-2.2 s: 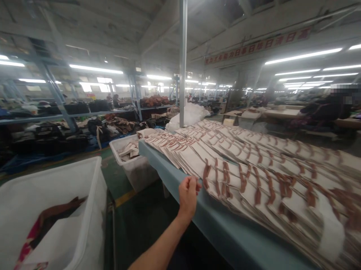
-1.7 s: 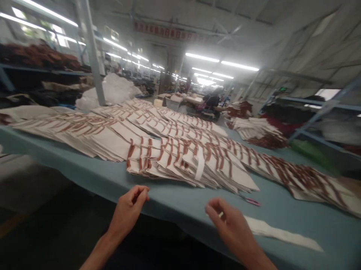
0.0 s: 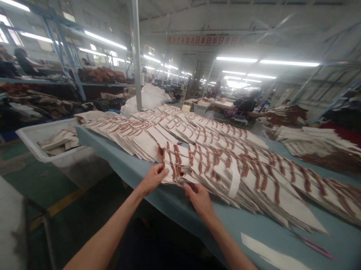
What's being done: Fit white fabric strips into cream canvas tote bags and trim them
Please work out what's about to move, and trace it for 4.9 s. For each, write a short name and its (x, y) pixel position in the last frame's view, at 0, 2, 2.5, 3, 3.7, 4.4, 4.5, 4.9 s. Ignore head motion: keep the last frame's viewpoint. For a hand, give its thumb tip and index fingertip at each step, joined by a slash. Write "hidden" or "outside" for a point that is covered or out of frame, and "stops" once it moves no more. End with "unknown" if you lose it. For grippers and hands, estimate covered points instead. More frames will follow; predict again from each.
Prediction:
cream tote bag with brown trim: (172, 168) hidden outside outside outside outside outside outside
right hand: (183, 183)/(183, 193) (191, 251)/(185, 231) outside outside outside outside outside outside

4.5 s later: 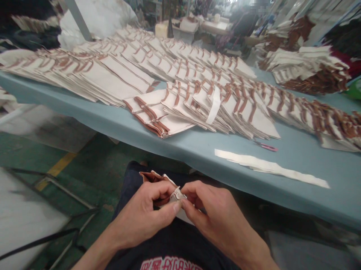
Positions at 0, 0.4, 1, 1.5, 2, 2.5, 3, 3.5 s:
cream tote bag with brown trim: (174, 201) (174, 204) (174, 204) (180, 215) (169, 201) (175, 214) (171, 215) (173, 212)
left hand: (178, 202)/(176, 214) (175, 197)/(173, 209) (174, 199)/(173, 212) (172, 196)/(169, 210) (174, 202)/(185, 212) (169, 196)/(175, 209) (173, 198)/(168, 214) (167, 179)/(170, 191)
right hand: (182, 199)/(181, 200) (180, 194)/(180, 198) (182, 192)/(182, 199) (179, 193)/(179, 199) (180, 195)/(184, 198) (179, 186)/(181, 194) (174, 206)/(180, 214) (178, 207)/(183, 214)

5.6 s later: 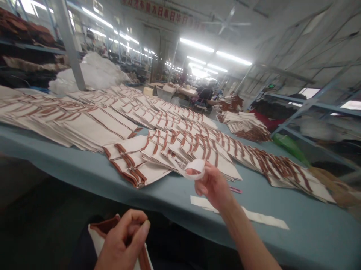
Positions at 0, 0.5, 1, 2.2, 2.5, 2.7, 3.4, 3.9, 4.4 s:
cream tote bag with brown trim: (121, 246) outside outside outside outside outside outside outside outside
white fabric strip: (195, 169) outside (174, 267) outside outside outside (192, 261) (211, 237) (196, 251)
left hand: (149, 220)/(147, 224) (168, 249)/(176, 240) (171, 248)/outside outside outside outside (143, 252)/(145, 235) (185, 267)/outside outside
right hand: (202, 166)/(196, 172) (185, 233)/(186, 243) (172, 254)/outside (164, 255)/outside (173, 255)/(170, 269) (173, 257)/outside (190, 219)/(185, 226) (214, 190)/(219, 196) (197, 180)/(196, 188)

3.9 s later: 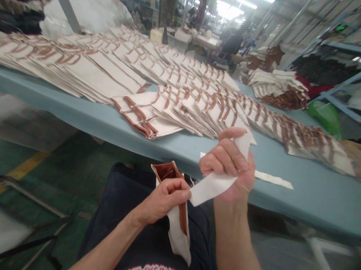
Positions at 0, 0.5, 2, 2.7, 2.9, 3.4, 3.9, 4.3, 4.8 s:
cream tote bag with brown trim: (176, 213) (172, 231) (154, 226) (143, 231) (154, 217) (153, 203) (154, 200) (154, 202) (155, 198)
white fabric strip: (221, 176) (203, 187) (175, 191) (159, 206) (181, 204) (172, 197) (167, 202) stops
left hand: (193, 194)/(189, 202) (200, 215)/(188, 225) (134, 182)/(143, 196) (125, 217)/(131, 217) (146, 200)/(142, 212) (159, 193)/(160, 210) (161, 189)/(168, 203) (162, 196)/(161, 206) (164, 189)/(162, 203)
right hand: (237, 129)/(243, 135) (212, 127)/(210, 136) (172, 183)/(174, 190) (153, 200)/(158, 209) (181, 196)/(183, 206) (169, 187)/(168, 196) (172, 184)/(166, 192) (170, 185)/(166, 193) (169, 184)/(166, 192)

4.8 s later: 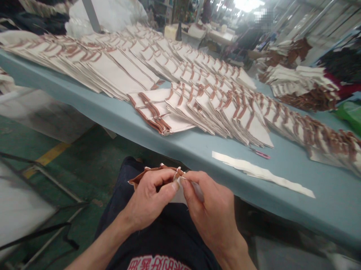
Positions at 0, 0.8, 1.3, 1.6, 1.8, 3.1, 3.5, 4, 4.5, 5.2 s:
cream tote bag with brown trim: (171, 189) (164, 189) (167, 189) (166, 191) (166, 191) (170, 214) (168, 217) (167, 226) (165, 222) (164, 217)
white fabric strip: (182, 192) (181, 190) (184, 191) (184, 193) (183, 194) (183, 222) (181, 229) (182, 235) (176, 234) (177, 245)
left hand: (179, 181)/(177, 195) (175, 181)/(173, 195) (173, 182)/(174, 199) (171, 185)/(173, 202) (170, 186)/(174, 200) (162, 193)/(161, 214) (166, 200)/(160, 221) (166, 194)/(155, 216) (166, 187)/(163, 209) (174, 210)/(172, 225)
right hand: (186, 177)/(181, 184) (185, 178)/(181, 185) (188, 176)/(187, 185) (182, 183)/(183, 179) (180, 183)/(179, 185) (165, 193)/(175, 199) (168, 201)/(171, 202) (167, 200)/(173, 206) (172, 197)/(173, 197) (157, 237)/(157, 181)

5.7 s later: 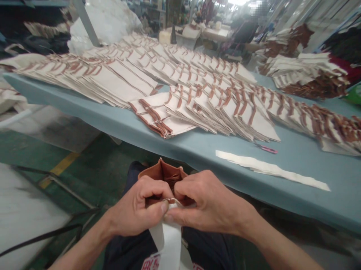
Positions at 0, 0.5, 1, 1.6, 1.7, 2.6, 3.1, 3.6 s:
cream tote bag with brown trim: (165, 210) (167, 212) (166, 212) (167, 209) (167, 209) (171, 208) (176, 212) (176, 210)
white fabric strip: (172, 238) (172, 240) (173, 240) (175, 235) (175, 235) (182, 237) (190, 233) (187, 230)
left hand: (166, 204)/(163, 215) (163, 200)/(168, 209) (167, 197)/(174, 204) (167, 203)/(177, 200) (168, 202)/(178, 198) (164, 193)/(179, 186) (182, 189)/(165, 207) (179, 186)/(165, 206)
right hand: (166, 214)/(192, 209) (171, 209)/(189, 210) (174, 205)/(190, 208) (181, 192)/(185, 206) (186, 183)/(186, 204) (184, 193)/(195, 204) (184, 205)/(195, 212) (181, 198)/(195, 207)

